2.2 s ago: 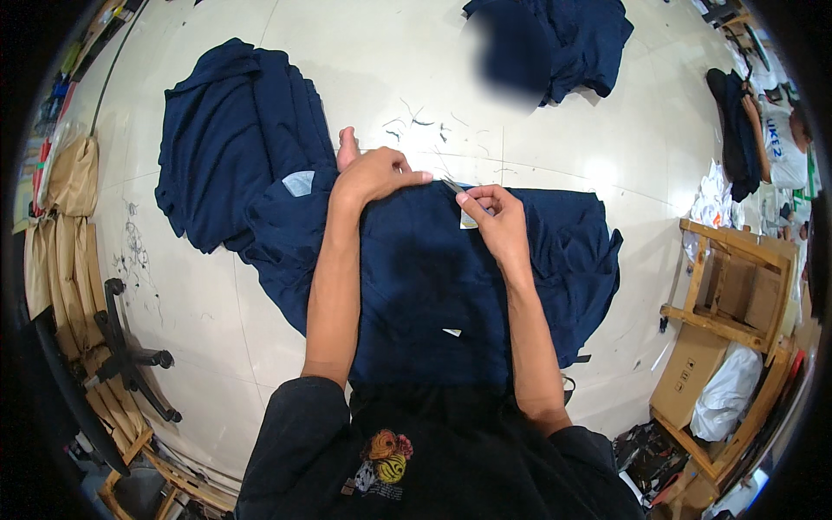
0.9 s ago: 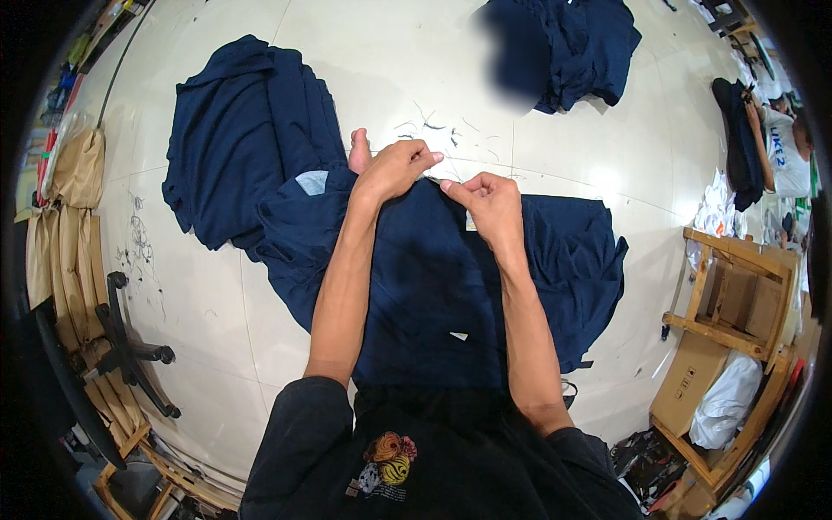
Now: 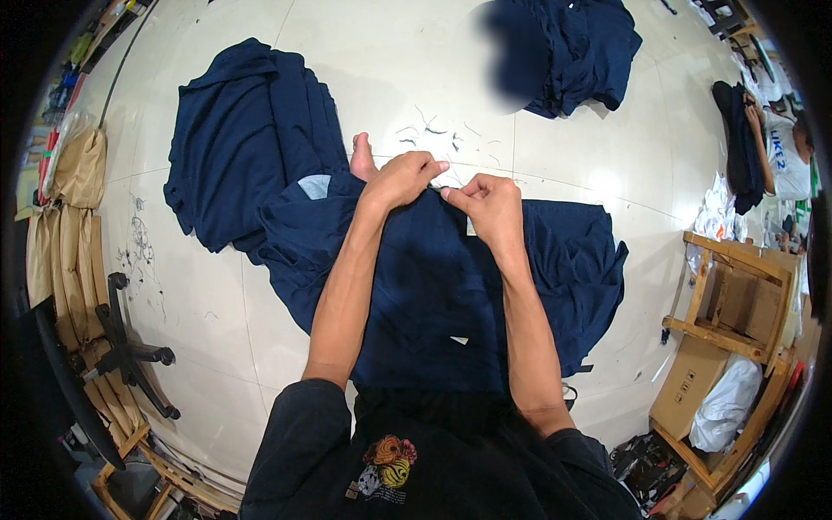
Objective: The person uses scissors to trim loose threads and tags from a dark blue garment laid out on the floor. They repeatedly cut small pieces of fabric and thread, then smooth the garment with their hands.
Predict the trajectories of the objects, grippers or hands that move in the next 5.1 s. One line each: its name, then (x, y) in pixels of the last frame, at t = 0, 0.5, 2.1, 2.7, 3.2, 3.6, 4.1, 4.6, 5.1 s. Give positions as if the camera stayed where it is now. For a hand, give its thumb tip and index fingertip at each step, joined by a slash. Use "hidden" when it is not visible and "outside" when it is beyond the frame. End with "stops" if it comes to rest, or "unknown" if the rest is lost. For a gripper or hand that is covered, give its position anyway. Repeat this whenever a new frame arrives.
blue-handled thread snips: (443, 191) (469, 202) (542, 227) (579, 245) (583, 246) (579, 244) (578, 240) (552, 369) (538, 370)
dark blue shirt: (439, 283) (445, 284) (463, 291) (472, 291) (472, 292) (467, 292) (463, 289) (454, 295) (455, 295)
left hand: (446, 163)/(430, 175) (430, 158)/(419, 144) (425, 219)/(419, 214) (396, 220)/(402, 207) (387, 213)/(396, 203) (381, 215)/(396, 212) (378, 211)/(399, 208) (375, 348)/(375, 342) (380, 346)/(378, 339)
right hand: (447, 193)/(463, 200) (479, 183)/(453, 205) (536, 231)/(542, 233) (569, 236)/(569, 242) (569, 250)/(567, 253) (567, 245)/(567, 252) (567, 240)/(562, 237) (544, 358)/(554, 355) (532, 358)/(541, 357)

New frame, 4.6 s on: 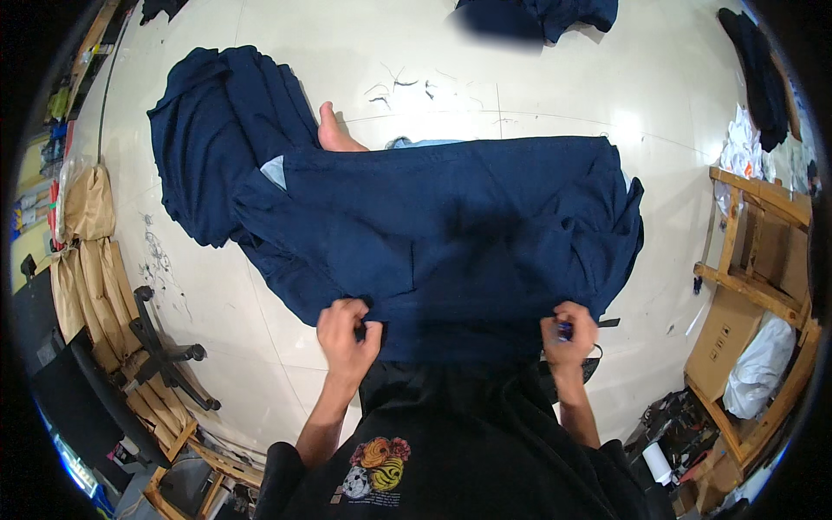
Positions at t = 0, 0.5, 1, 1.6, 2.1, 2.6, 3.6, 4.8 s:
blue-handled thread snips: (563, 330) (550, 329) (554, 326) (542, 350) (631, 232) (638, 240) (628, 170) (491, 206)
left hand: (365, 318)/(362, 312) (377, 314)/(373, 308) (378, 315)/(375, 308) (515, 328)/(515, 300) (544, 349)/(569, 312) (322, 326)/(323, 251) (344, 279)/(320, 255) (323, 210)/(276, 187)
right hand: (554, 317)/(563, 314) (544, 316)/(553, 315) (549, 314)/(556, 307) (532, 351)/(538, 336) (630, 217)/(612, 243) (637, 223)/(622, 249) (612, 154)/(605, 192) (495, 176)/(478, 205)

